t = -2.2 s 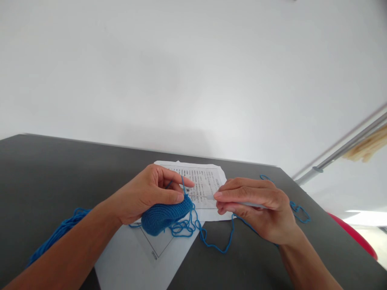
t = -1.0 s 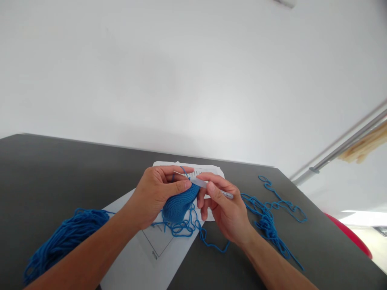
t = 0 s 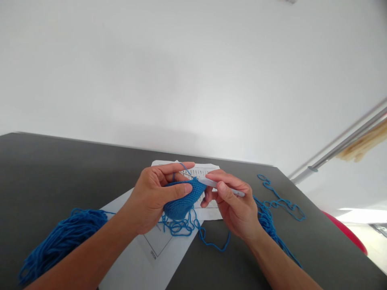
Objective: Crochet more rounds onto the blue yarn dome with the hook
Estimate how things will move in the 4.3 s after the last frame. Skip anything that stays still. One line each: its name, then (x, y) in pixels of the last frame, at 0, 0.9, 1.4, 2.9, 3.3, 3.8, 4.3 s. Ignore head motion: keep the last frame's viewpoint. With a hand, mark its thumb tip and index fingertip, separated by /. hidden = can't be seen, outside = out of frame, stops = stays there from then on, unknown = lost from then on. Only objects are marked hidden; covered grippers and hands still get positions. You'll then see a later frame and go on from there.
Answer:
blue crocheted yarn dome: (183, 200) (183, 202) (184, 201) (179, 199) (178, 198) (176, 193) (176, 185)
grey-handled crochet hook: (214, 184) (215, 187) (214, 186) (222, 189) (224, 188) (224, 190) (216, 188)
left hand: (199, 186)/(195, 166) (199, 190)/(197, 169) (200, 189)/(200, 173) (194, 189)/(195, 168) (192, 188)/(194, 168) (188, 184)/(190, 167) (187, 177)/(187, 163)
right hand: (219, 185)/(210, 178) (217, 187)/(210, 181) (218, 188)/(211, 180) (222, 193)/(213, 186) (223, 193)/(215, 186) (218, 193)/(211, 186) (209, 192)/(203, 185)

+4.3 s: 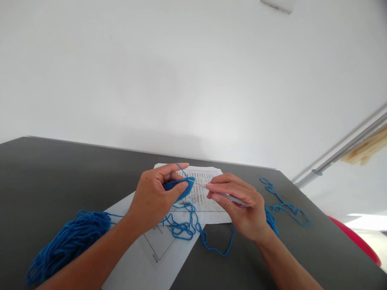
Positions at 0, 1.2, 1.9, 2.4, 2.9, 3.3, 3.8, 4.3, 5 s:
blue crocheted yarn dome: (179, 188) (187, 190) (184, 193) (181, 202) (180, 195) (178, 194) (176, 193) (180, 197) (181, 196)
grey-handled crochet hook: (218, 192) (214, 191) (209, 193) (203, 202) (208, 197) (207, 199) (210, 202) (230, 200) (209, 192)
left hand: (190, 181)/(189, 166) (198, 184)/(196, 167) (196, 178)/(189, 163) (196, 182)/(190, 160) (194, 178)/(186, 159) (192, 178)/(183, 158) (190, 180)/(185, 161) (193, 189)/(197, 172) (194, 181)/(188, 163)
right hand: (211, 195)/(205, 188) (216, 190)/(207, 186) (207, 192)/(200, 185) (200, 211)/(196, 194) (208, 204)/(198, 190) (208, 205)/(195, 190) (213, 207)/(195, 197) (223, 201)/(214, 193) (209, 187)/(201, 185)

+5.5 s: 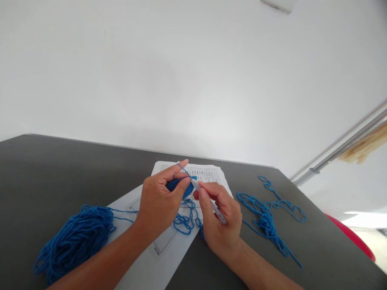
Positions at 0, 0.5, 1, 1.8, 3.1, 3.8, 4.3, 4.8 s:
blue crocheted yarn dome: (182, 188) (179, 196) (178, 196) (172, 200) (171, 204) (184, 196) (190, 190) (189, 190)
grey-handled crochet hook: (203, 194) (200, 199) (213, 191) (218, 194) (217, 187) (208, 184) (213, 180) (211, 181)
left hand: (188, 177)/(190, 167) (192, 177)/(190, 159) (192, 178)/(190, 161) (190, 186)/(192, 172) (190, 191)/(192, 182) (199, 181)/(198, 168) (200, 181)/(198, 171) (199, 181)/(196, 167)
right hand: (201, 193)/(195, 186) (196, 207)/(193, 192) (205, 194)/(198, 183) (212, 197)/(204, 188) (219, 183)/(211, 184) (209, 184)/(199, 179) (218, 177)/(208, 175) (214, 179)/(207, 175)

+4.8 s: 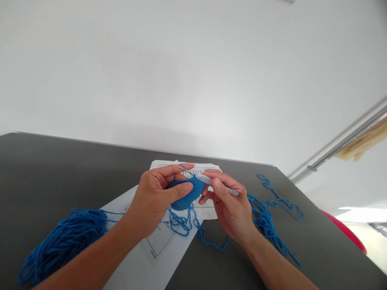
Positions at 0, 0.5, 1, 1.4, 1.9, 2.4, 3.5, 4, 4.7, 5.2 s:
blue crocheted yarn dome: (186, 193) (186, 192) (183, 194) (183, 195) (182, 197) (178, 198) (177, 188) (175, 185) (184, 189) (183, 192)
grey-handled crochet hook: (210, 182) (212, 182) (210, 182) (210, 184) (212, 183) (218, 187) (220, 188) (213, 190) stops
left hand: (197, 183)/(194, 167) (197, 184)/(195, 172) (197, 185)/(193, 166) (199, 182)/(195, 169) (200, 184)/(195, 170) (195, 186)/(192, 167) (184, 180)/(188, 176) (184, 177)/(184, 167) (196, 183)/(194, 166) (198, 180)/(191, 165)
right hand: (214, 180)/(205, 176) (217, 180)/(207, 176) (212, 182)/(205, 177) (209, 186)/(207, 177) (211, 186)/(210, 176) (214, 188)/(211, 183) (212, 189)/(207, 185) (204, 189)/(200, 186) (211, 191)/(204, 185) (208, 191)/(203, 183)

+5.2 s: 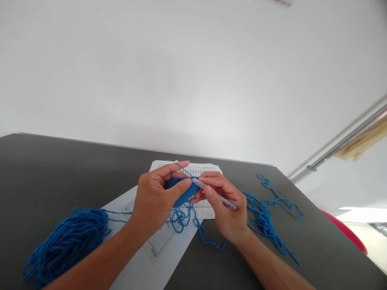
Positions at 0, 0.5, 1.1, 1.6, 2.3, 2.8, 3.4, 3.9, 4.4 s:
blue crocheted yarn dome: (182, 191) (181, 196) (177, 194) (171, 188) (178, 188) (178, 190) (173, 196) (170, 199) (166, 202)
grey-handled crochet hook: (209, 190) (200, 198) (203, 192) (207, 194) (205, 184) (196, 195) (212, 191) (218, 189) (222, 193)
left hand: (196, 179)/(190, 164) (193, 177)/(186, 159) (188, 174)/(183, 158) (184, 174)/(182, 160) (185, 178)/(187, 173) (188, 173)/(184, 158) (188, 175)/(187, 161) (188, 182)/(189, 173) (185, 194)/(187, 182)
right hand: (206, 189)/(201, 182) (197, 200)/(191, 183) (203, 199)/(196, 185) (208, 200)/(193, 189) (207, 177)/(201, 180) (192, 200)/(187, 184) (205, 195)/(200, 184) (213, 194)/(205, 184) (216, 197)/(207, 188)

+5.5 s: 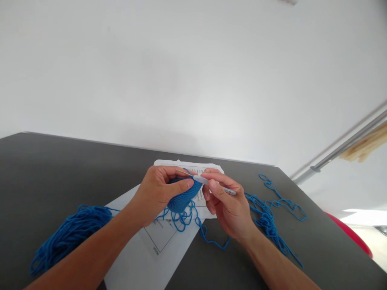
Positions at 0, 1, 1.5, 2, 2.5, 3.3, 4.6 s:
blue crocheted yarn dome: (183, 194) (184, 191) (183, 192) (180, 191) (178, 189) (178, 182) (179, 191)
grey-handled crochet hook: (207, 183) (209, 181) (215, 183) (221, 185) (222, 186) (216, 188) (210, 190)
left hand: (198, 181)/(197, 179) (196, 178)/(188, 157) (196, 180)/(187, 158) (193, 179)/(186, 158) (191, 177)/(185, 158) (187, 173)/(185, 157) (194, 171)/(187, 152)
right hand: (209, 181)/(203, 178) (214, 180)/(206, 176) (217, 181)/(209, 177) (219, 184)/(214, 180) (219, 185)/(213, 181) (209, 187)/(203, 181) (207, 198)/(199, 188)

